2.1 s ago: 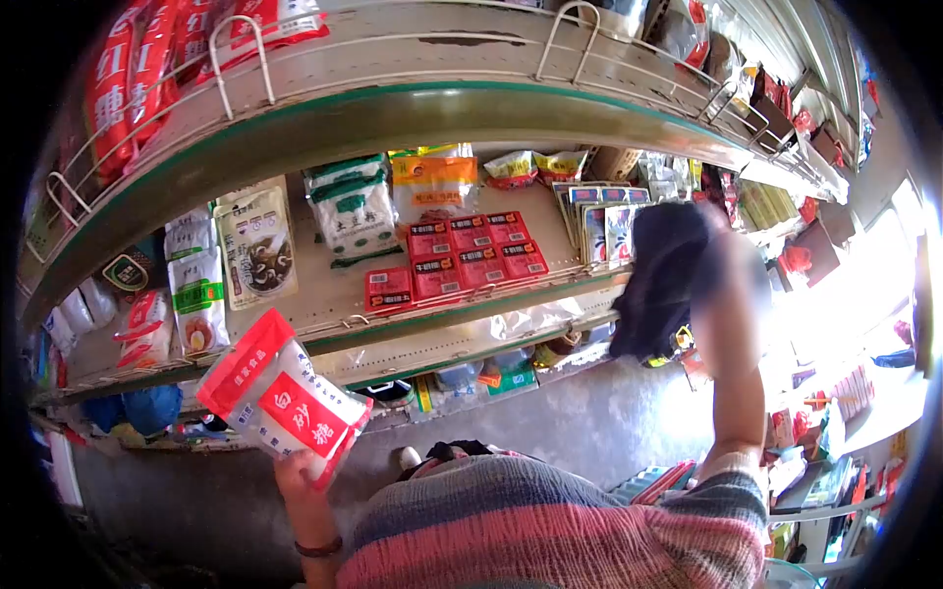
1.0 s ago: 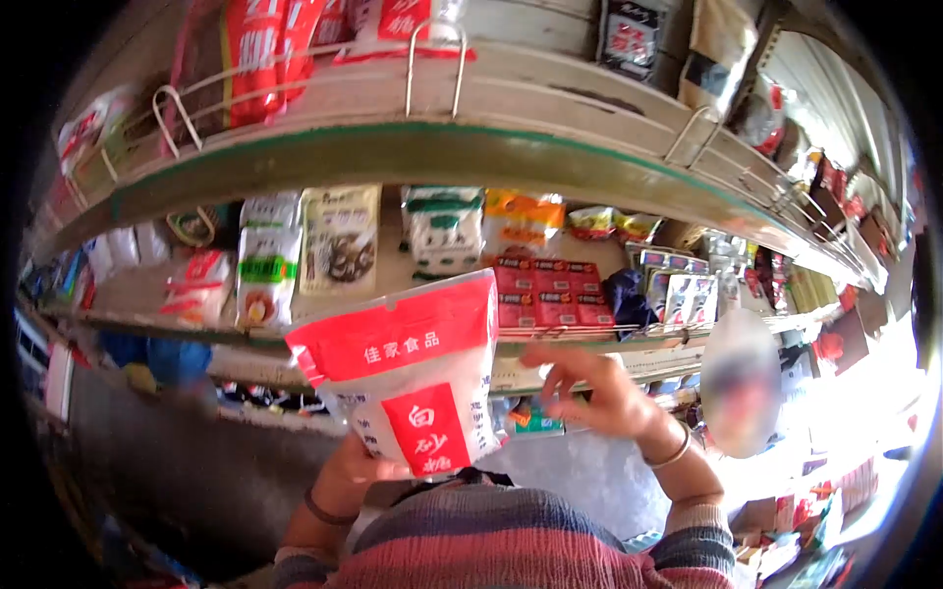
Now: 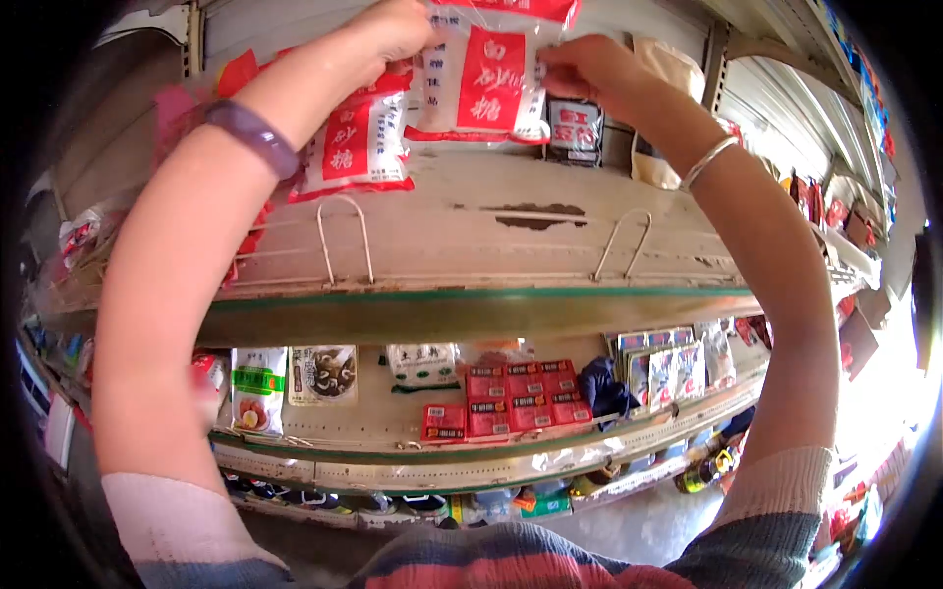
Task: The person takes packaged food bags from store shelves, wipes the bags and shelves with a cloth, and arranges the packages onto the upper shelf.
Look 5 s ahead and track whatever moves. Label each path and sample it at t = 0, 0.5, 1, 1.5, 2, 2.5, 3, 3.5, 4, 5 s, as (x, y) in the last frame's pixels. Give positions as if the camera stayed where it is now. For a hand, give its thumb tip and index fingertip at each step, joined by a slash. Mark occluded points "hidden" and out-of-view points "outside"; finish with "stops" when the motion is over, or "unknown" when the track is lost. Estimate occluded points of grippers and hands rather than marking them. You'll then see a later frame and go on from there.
red and white sugar bag: (486, 66) (486, 93) (487, 102) (484, 98) (488, 100) (489, 99) (488, 100) (492, 102) (479, 100) (479, 100)
red and white sugar bag: (209, 371) (209, 371) (209, 371) (209, 371) (209, 371) (209, 371) (209, 371) (209, 371) (209, 371) (182, 378)
left hand: (446, 35)/(446, 40) (460, 71)/(453, 79) (444, 84)/(444, 89) (442, 76)/(444, 81) (443, 75)/(448, 79) (448, 72)/(455, 80) (446, 71)/(452, 79) (448, 68)/(448, 76) (127, 72)/(154, 59) (151, 364)/(158, 362)
right hand: (540, 50)/(538, 63) (509, 105)/(511, 108) (591, 80)/(586, 74) (606, 85)/(607, 84) (607, 96)/(606, 86) (594, 102)/(598, 97) (603, 103)/(611, 83) (613, 86)/(615, 86) (673, 77)/(645, 54) (251, 482)/(253, 475)

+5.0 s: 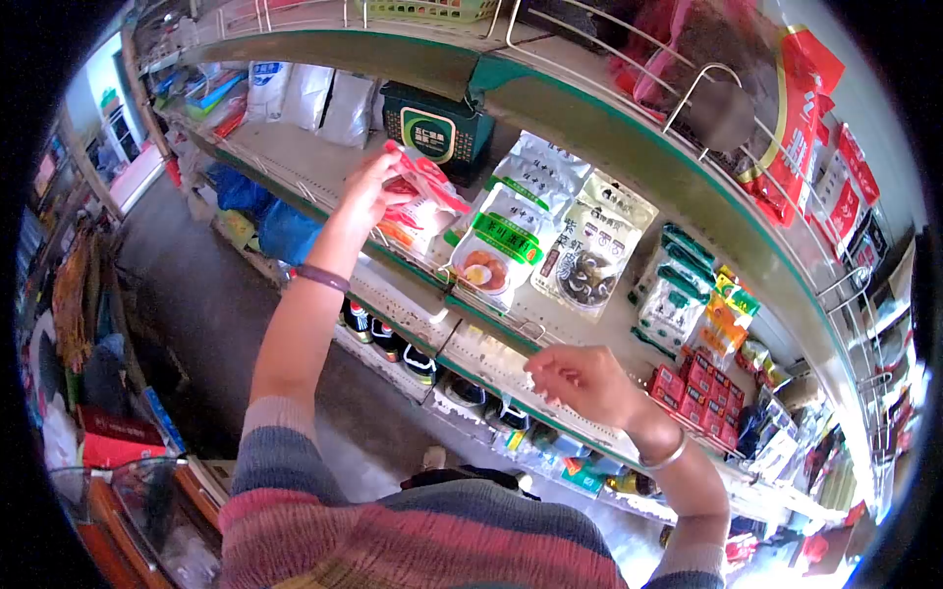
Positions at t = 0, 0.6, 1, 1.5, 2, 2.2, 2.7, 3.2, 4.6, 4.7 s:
red and white sugar bag: (423, 188) (540, 364) (629, 423) (638, 454) (650, 450) (612, 510) (642, 474) (628, 435) (669, 435) (673, 417)
dark blue cloth: (751, 428) (751, 428) (751, 428) (745, 425) (797, 465) (734, 453) (731, 426) (730, 489) (726, 484) (733, 492)
left hand: (393, 151)/(399, 154) (469, 411)/(494, 399) (618, 450)/(629, 417) (655, 490)/(664, 457) (662, 490)/(673, 451) (675, 505)/(688, 464) (647, 510)/(671, 477) (671, 448)/(682, 433) (700, 428)/(698, 423) (701, 418)/(698, 404)
right hand: (541, 382)/(535, 370) (618, 355)/(598, 341) (722, 441)/(710, 422) (746, 433)/(759, 413) (801, 496)/(809, 476) (695, 486)/(714, 464) (740, 424)/(744, 411) (724, 490)/(756, 468) (750, 474)/(748, 455) (751, 489)/(752, 462)

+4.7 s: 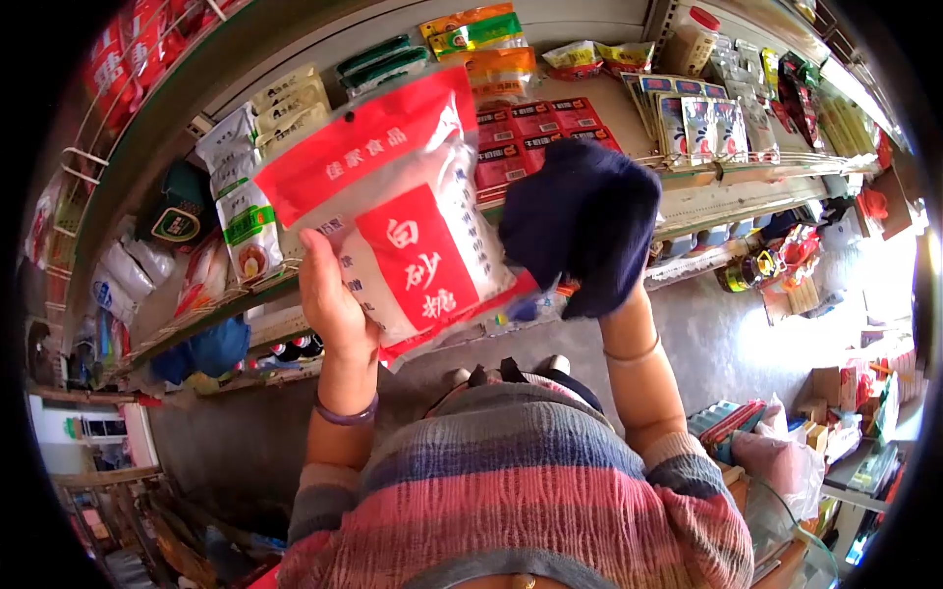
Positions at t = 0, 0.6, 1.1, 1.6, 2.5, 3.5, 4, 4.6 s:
red and white sugar bag: (398, 221) (339, 203) (344, 202) (360, 223) (364, 204) (417, 188) (389, 204) (364, 247)
dark blue cloth: (582, 224) (522, 282) (428, 334) (488, 263) (444, 334) (456, 293) (485, 315) (506, 137)
left hand: (292, 234)/(336, 204) (234, 245)/(270, 203) (254, 275)/(283, 230) (290, 292)/(300, 247) (287, 257)/(314, 211) (368, 200)/(395, 221) (328, 206)/(359, 182) (290, 266)/(327, 252)
right hand: (605, 199)/(569, 163) (530, 240)/(522, 208) (424, 304)/(416, 263) (491, 213)/(481, 194) (429, 328)/(429, 278) (460, 332)/(420, 256) (502, 325)/(464, 284) (473, 216)/(460, 168)

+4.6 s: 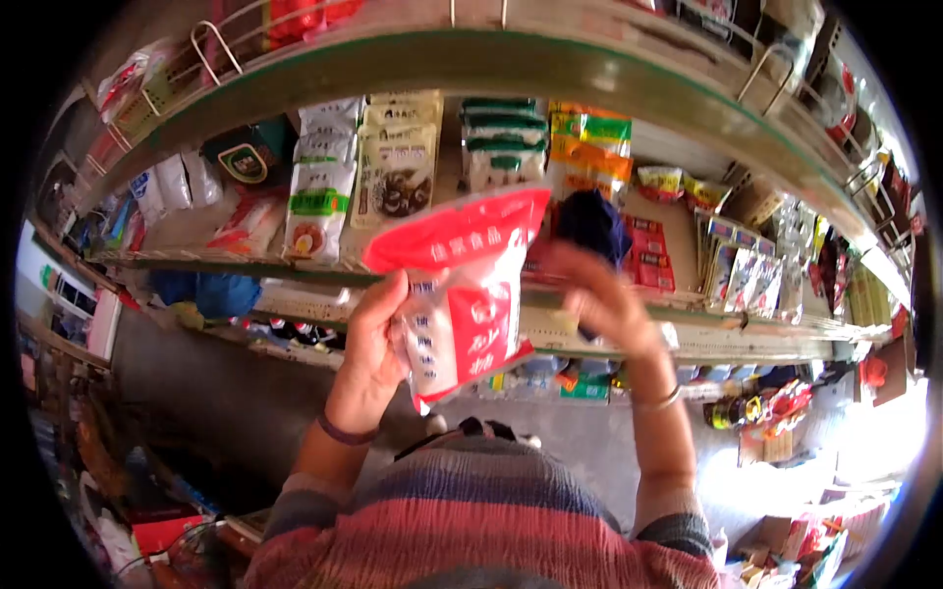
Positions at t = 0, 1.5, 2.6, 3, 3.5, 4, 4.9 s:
red and white sugar bag: (464, 294) outside outside outside outside hidden hidden
red and white sugar bag: (249, 222) (249, 222) (249, 222) (249, 222) (244, 220) (214, 273) (442, 314)
dark blue cloth: (592, 231) (592, 231) (592, 231) (592, 231) (592, 231) (592, 231) (588, 257)
left hand: (389, 280)/(428, 284) outside (96, 172)/(99, 145) (213, 230)/(211, 236) (225, 222)/(220, 225) (202, 278)/(195, 271) (412, 333)/(431, 304)
right hand: (564, 308)/(561, 260) outside (555, 241)/(547, 191) (256, 242)/(261, 239) (251, 212)/(255, 215) (226, 241)/(228, 252) (593, 239)/(612, 204)

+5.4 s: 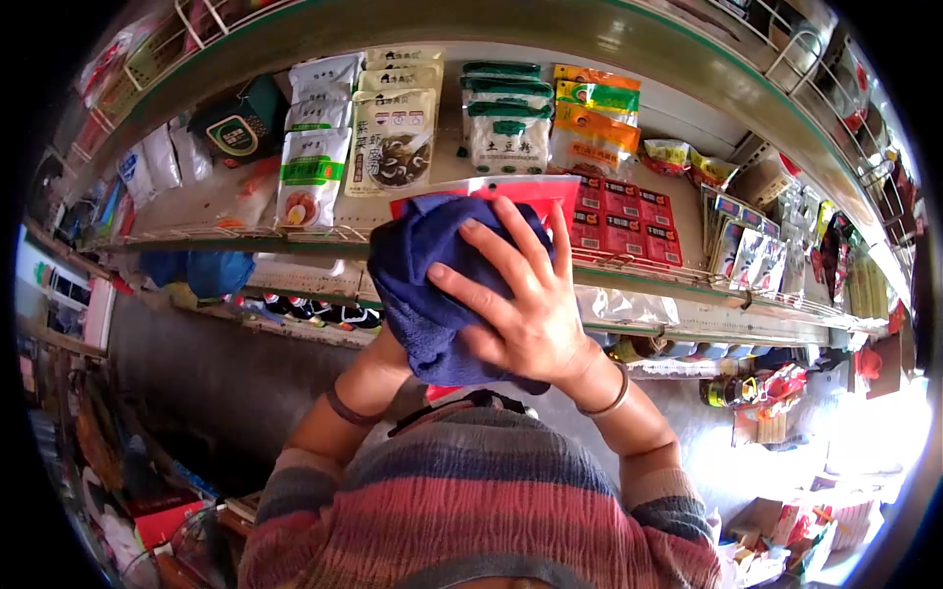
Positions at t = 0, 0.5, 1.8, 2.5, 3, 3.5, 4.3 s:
red and white sugar bag: (494, 206) (487, 312) (439, 285) (399, 241) (408, 204) (378, 206) (363, 228)
dark blue cloth: (442, 280) (637, 229) (621, 289) (576, 352) (373, 329) (450, 305) (510, 284)
left hand: (482, 310)/(478, 245) (439, 330)/(465, 292) (358, 242)/(427, 237) (302, 219)/(350, 182) (315, 183)/(378, 163) (274, 185)/(331, 145) (247, 209)/(303, 155)
right hand: (478, 327)/(439, 279) (673, 229)/(666, 193) (648, 277)/(643, 221) (582, 328)/(586, 286) (415, 363)/(382, 325) (482, 322)/(461, 293) (558, 275)/(540, 242)

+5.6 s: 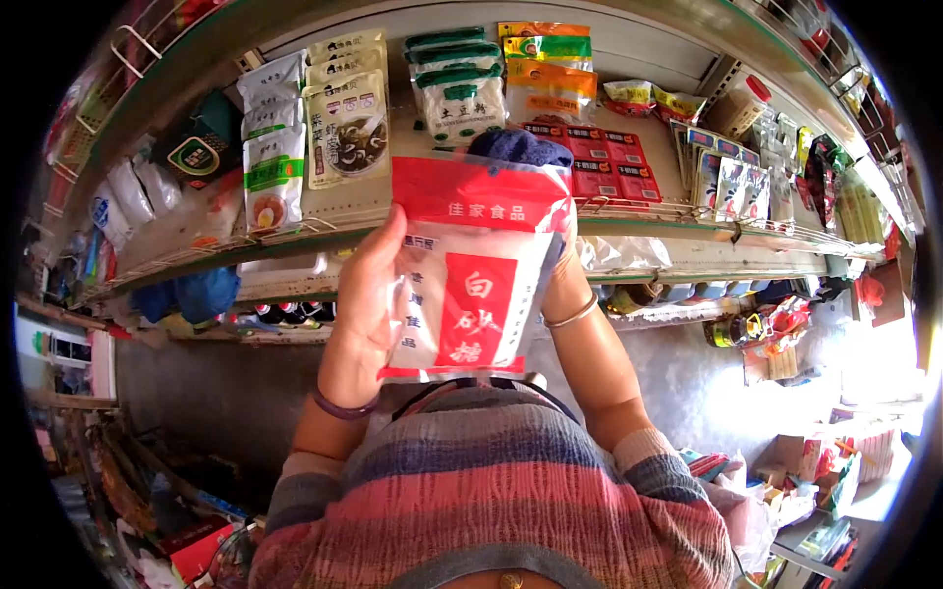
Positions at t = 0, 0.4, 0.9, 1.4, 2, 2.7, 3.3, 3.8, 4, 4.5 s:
red and white sugar bag: (471, 268) (384, 250) (388, 249) (328, 48) hidden outside hidden hidden hidden hidden
dark blue cloth: (523, 152) (608, 210) (589, 179) stops
orange and white packet: (218, 211) (218, 211) (218, 211) (218, 211) (218, 211) (218, 211) (218, 211) (218, 211) (209, 224) (184, 221)
left hand: (394, 213)/(427, 210) (306, 210)/(355, 197) (276, 233)/(320, 206) unknown
right hand: (530, 162)/(480, 163) (661, 163)/(642, 140) (539, 181)/(537, 155) outside unknown

